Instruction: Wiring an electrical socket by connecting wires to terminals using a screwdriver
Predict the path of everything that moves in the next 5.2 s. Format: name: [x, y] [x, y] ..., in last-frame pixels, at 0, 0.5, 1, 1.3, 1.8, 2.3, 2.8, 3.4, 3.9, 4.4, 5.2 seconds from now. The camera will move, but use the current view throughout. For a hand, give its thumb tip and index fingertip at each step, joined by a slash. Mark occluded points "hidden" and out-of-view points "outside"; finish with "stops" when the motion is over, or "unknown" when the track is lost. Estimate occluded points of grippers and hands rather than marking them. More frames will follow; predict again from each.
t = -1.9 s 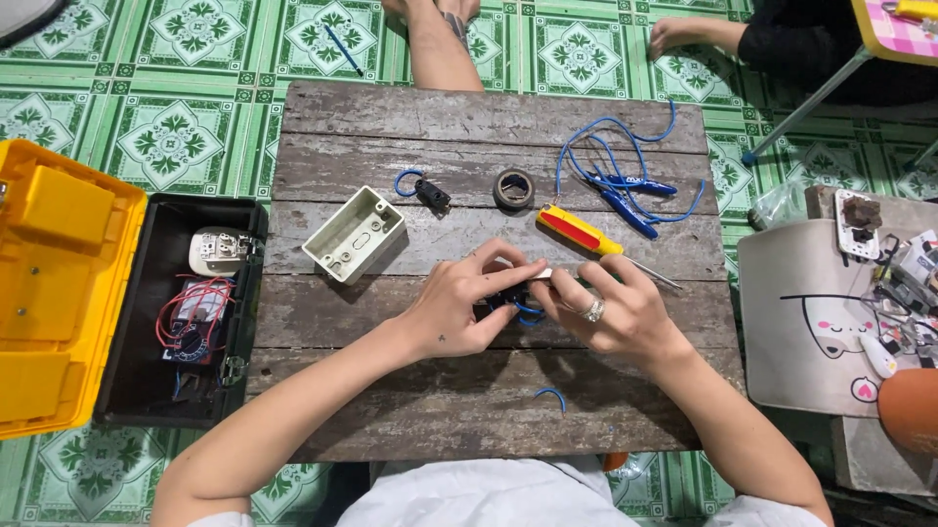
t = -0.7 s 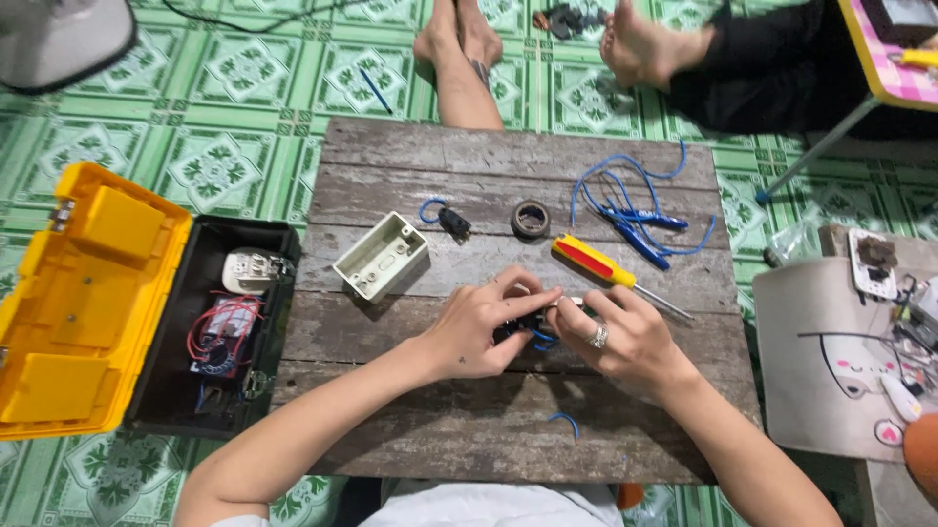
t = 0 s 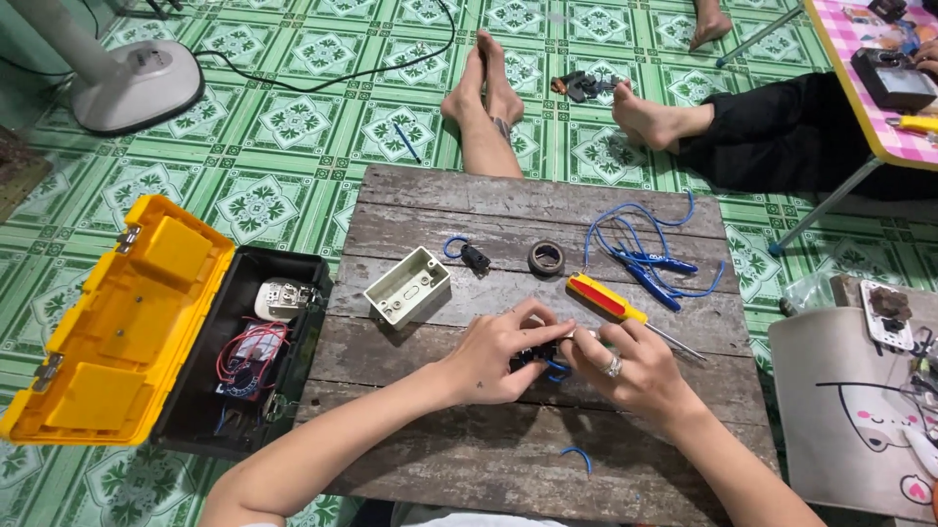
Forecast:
white socket plate with black terminals and blue wires: [544, 347] [545, 341] [555, 324] [554, 325] [560, 325] stops
small green-handled screwdriver: hidden hidden [634, 328] [624, 330] [610, 333] [607, 336] [604, 338] [603, 334] [609, 330] [601, 336] [600, 336]
left hand: [542, 364]/[573, 326] [542, 357]/[568, 318] [544, 339]/[558, 303] [546, 337]/[560, 306] [546, 341]/[563, 313] [548, 340]/[565, 315] [547, 341]/[565, 319] [545, 340]/[563, 315] [545, 337]/[561, 312] [547, 339]/[563, 315] [546, 343]/[566, 320]
right hand: [571, 341]/[577, 351] [593, 340]/[578, 335] [614, 336]/[643, 311] [625, 330]/[639, 316] [616, 340]/[625, 317] [613, 344]/[618, 318] [615, 346]/[612, 323] [608, 340]/[610, 322] [617, 337]/[622, 320] [606, 342]/[602, 332] [612, 339]/[602, 328]

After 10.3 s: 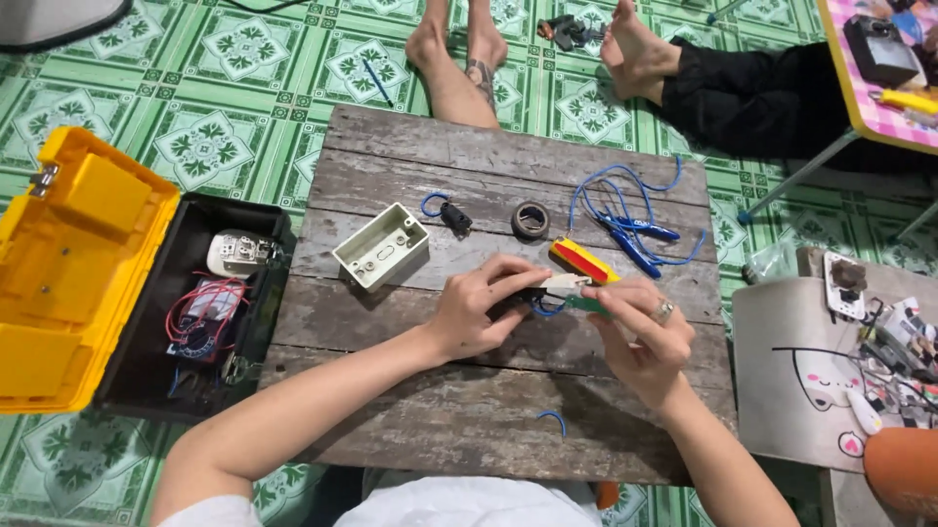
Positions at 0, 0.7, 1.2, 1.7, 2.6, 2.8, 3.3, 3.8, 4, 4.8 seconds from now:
right hand: [586, 308]/[594, 292] [601, 306]/[589, 300] [606, 298]/[588, 297] [607, 295]/[592, 291] [610, 298]/[590, 297] [610, 298]/[592, 291] [594, 300]/[585, 283] [596, 296]/[597, 273] [597, 295]/[599, 268] [600, 303]/[600, 274]

